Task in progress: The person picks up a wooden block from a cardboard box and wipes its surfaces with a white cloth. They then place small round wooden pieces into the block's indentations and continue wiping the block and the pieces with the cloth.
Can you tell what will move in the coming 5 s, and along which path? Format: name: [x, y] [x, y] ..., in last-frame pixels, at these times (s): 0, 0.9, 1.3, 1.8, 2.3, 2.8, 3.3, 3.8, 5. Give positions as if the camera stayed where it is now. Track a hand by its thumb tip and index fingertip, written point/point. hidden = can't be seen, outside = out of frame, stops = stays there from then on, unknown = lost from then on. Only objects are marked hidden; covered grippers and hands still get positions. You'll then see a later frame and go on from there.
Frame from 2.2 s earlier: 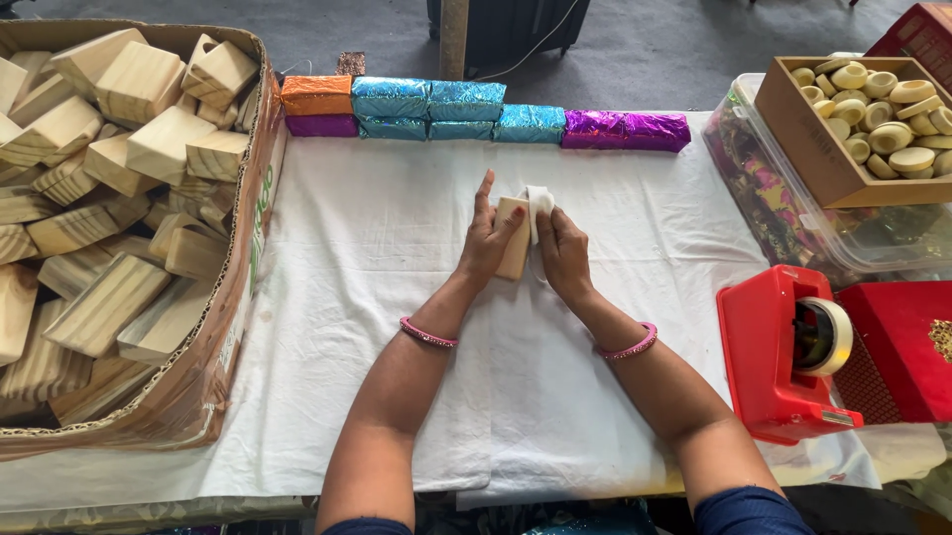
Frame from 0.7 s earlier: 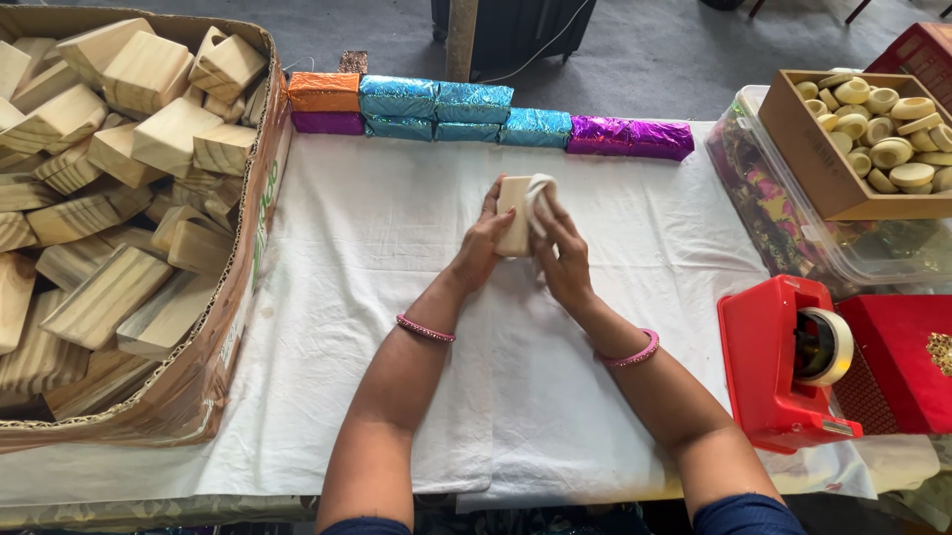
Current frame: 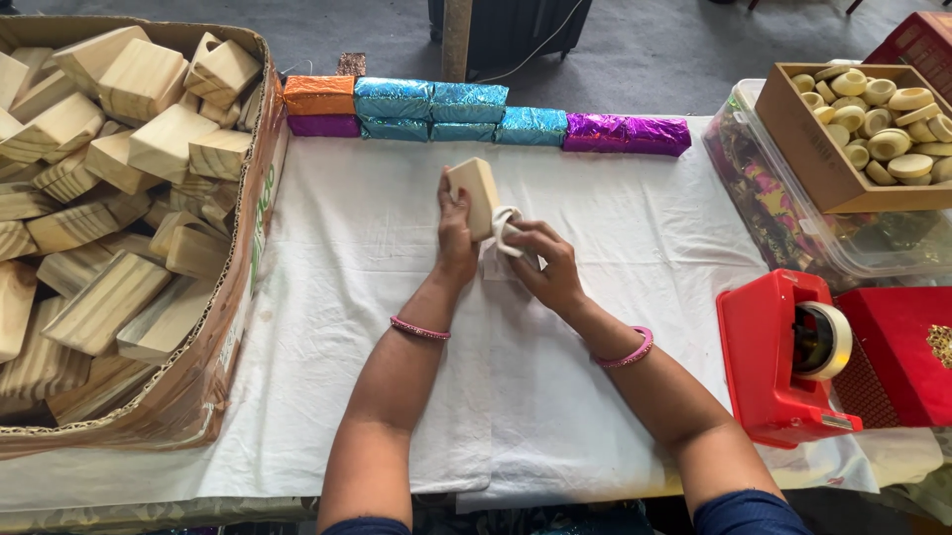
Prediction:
rectangular wooden block: [473, 198] [515, 197] [534, 219] [525, 211] [518, 225] [532, 216] [505, 193] [505, 210] [522, 222]
small white wiping cloth: [506, 233] [530, 236] [560, 231] [546, 192] [539, 209] [568, 189] [523, 259] [526, 196] [556, 215]
left hand: [466, 190]/[455, 166] [498, 206]/[502, 180] [522, 225]/[531, 193] [532, 230]/[517, 179] [518, 235]/[483, 170] [524, 234]/[497, 169] [496, 207]/[488, 173] [497, 207]/[493, 173] [512, 217]/[510, 207]
right hand: [513, 256]/[510, 236] [530, 233]/[533, 222] [568, 209]/[582, 186] [525, 236]/[533, 202] [499, 261]/[505, 218] [543, 214]/[562, 180] [523, 235]/[527, 204] [505, 247]/[529, 194] [573, 221]/[558, 197]

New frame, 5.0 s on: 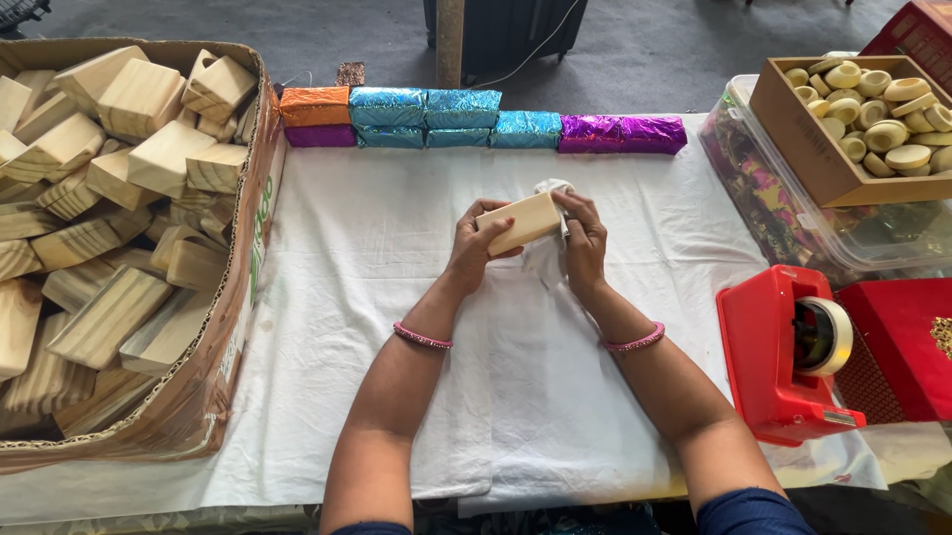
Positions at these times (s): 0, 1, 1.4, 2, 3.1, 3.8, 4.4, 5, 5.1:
rectangular wooden block: [519, 223] [530, 228] [488, 201] [521, 231] [534, 211] [489, 196] [490, 210] [523, 232] [509, 221]
small white wiping cloth: [553, 215] [563, 200] [514, 204] [552, 188] [563, 237] [500, 211] [508, 210] [547, 219] [536, 236]
left hand: [509, 219]/[507, 209] [518, 223]/[522, 206] [475, 203]/[471, 176] [512, 216]/[516, 186] [514, 226]/[492, 184] [465, 203]/[468, 178] [453, 199]/[476, 178] [515, 217]/[509, 186] [496, 205]/[498, 180]
right hand: [571, 221]/[555, 197] [559, 210]/[567, 199] [493, 268]/[497, 226] [526, 225]/[535, 195] [573, 204]/[574, 196] [496, 268]/[489, 235] [508, 257]/[501, 238] [565, 208]/[541, 199] [544, 219]/[528, 213]

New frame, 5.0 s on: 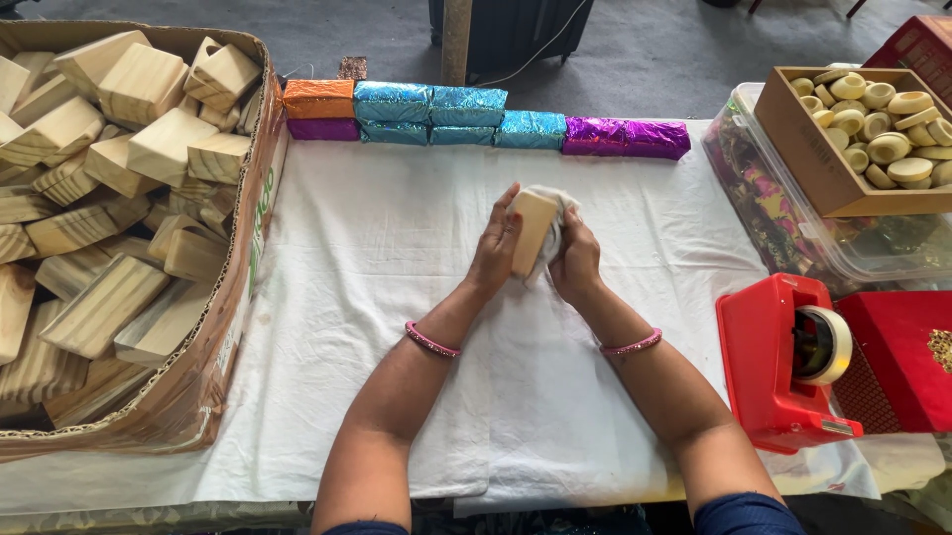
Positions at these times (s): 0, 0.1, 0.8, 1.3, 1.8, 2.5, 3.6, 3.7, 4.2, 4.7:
rectangular wooden block: [530, 232] [516, 220] [501, 219] [495, 211] [500, 222] [512, 224] [502, 209] [503, 230] [502, 223] [534, 244]
small white wiping cloth: [553, 220] [542, 237] [525, 244] [522, 199] [519, 201] [549, 215] [515, 222] [528, 205] [524, 213] [554, 213]
left hand: [522, 216]/[517, 185] [504, 204]/[505, 180] [479, 202]/[490, 190] [473, 197]/[494, 187] [461, 197]/[492, 181] [507, 202]/[495, 181] [477, 195]/[485, 177] [478, 198]/[497, 178] [495, 201]/[481, 181] [552, 240]/[537, 215]
right hand: [573, 210]/[548, 199] [551, 219]/[534, 213] [515, 241]/[510, 236] [504, 256]/[509, 211] [501, 257]/[498, 229] [551, 213]/[561, 220] [508, 270]/[491, 252] [511, 254]/[501, 225] [523, 243]/[515, 223] [547, 222]/[548, 200]

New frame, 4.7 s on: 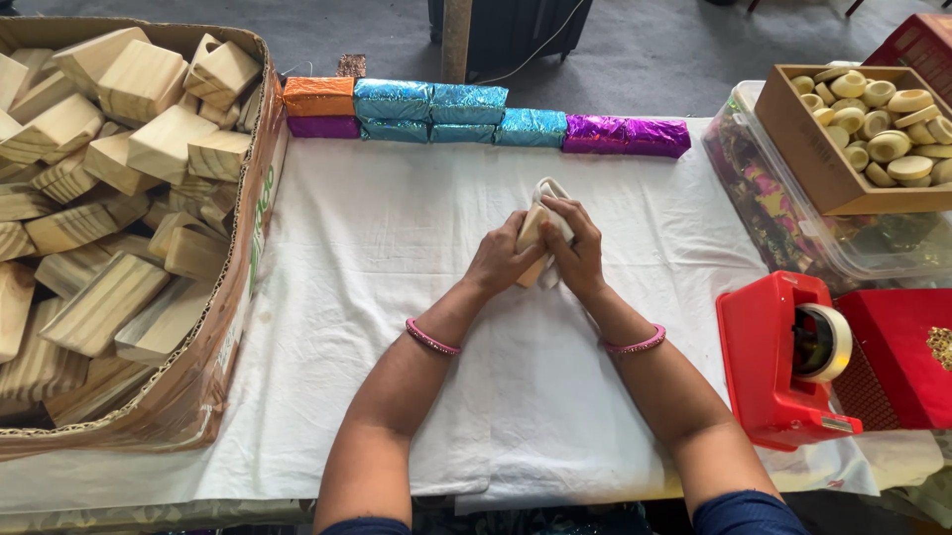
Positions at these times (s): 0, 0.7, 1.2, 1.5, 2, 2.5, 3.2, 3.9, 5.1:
rectangular wooden block: [531, 244] [534, 243] [533, 240] [496, 214] [517, 232] [493, 202] [523, 218] stops
small white wiping cloth: [552, 213] [555, 208] [550, 217] [530, 265] [553, 191] [519, 198] [563, 224] [560, 204] [558, 195]
left hand: [549, 240]/[534, 215] [556, 261]/[538, 225] [544, 232]/[532, 212] [489, 198]/[491, 191] [507, 204]/[525, 199] [480, 197]/[477, 179] [510, 213]/[481, 189] [509, 208]/[516, 192] [512, 207]/[513, 190]
right hand: [544, 221]/[545, 199] [544, 221]/[551, 197] [551, 213]/[544, 191] [525, 226]/[505, 235] [525, 236]/[548, 185] [498, 258]/[507, 210] [569, 212]/[566, 199] [558, 222]/[557, 194] [539, 222]/[543, 194]

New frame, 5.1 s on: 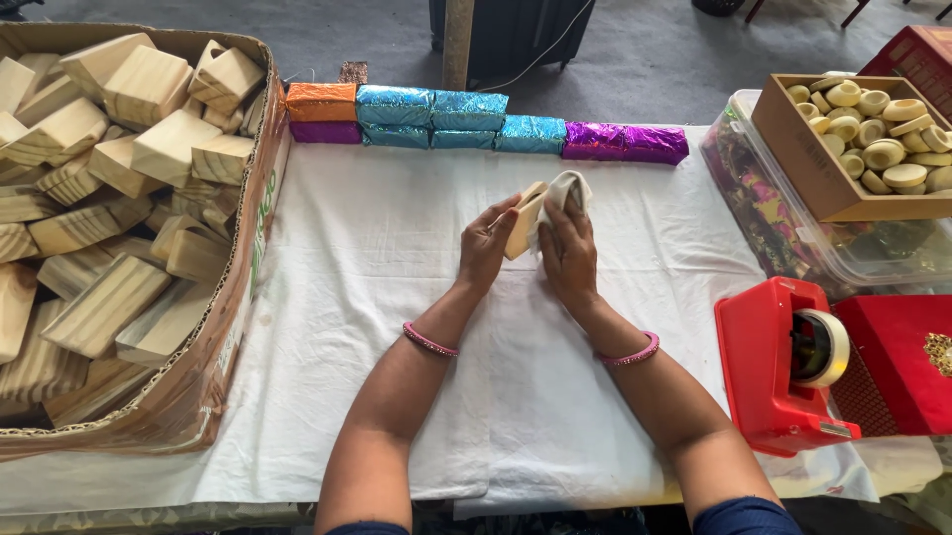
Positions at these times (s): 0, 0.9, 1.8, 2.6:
rectangular wooden block: [525, 220] [533, 248] [519, 227] [525, 242]
small white wiping cloth: [564, 201] [552, 200] [544, 223] [628, 178]
left hand: [518, 212]/[519, 196] [542, 255]/[539, 225] [505, 210]/[510, 187] [529, 222]/[512, 197]
right hand: [544, 227]/[549, 199] [534, 242]/[534, 225] [525, 237]/[540, 212] [579, 229]/[614, 174]

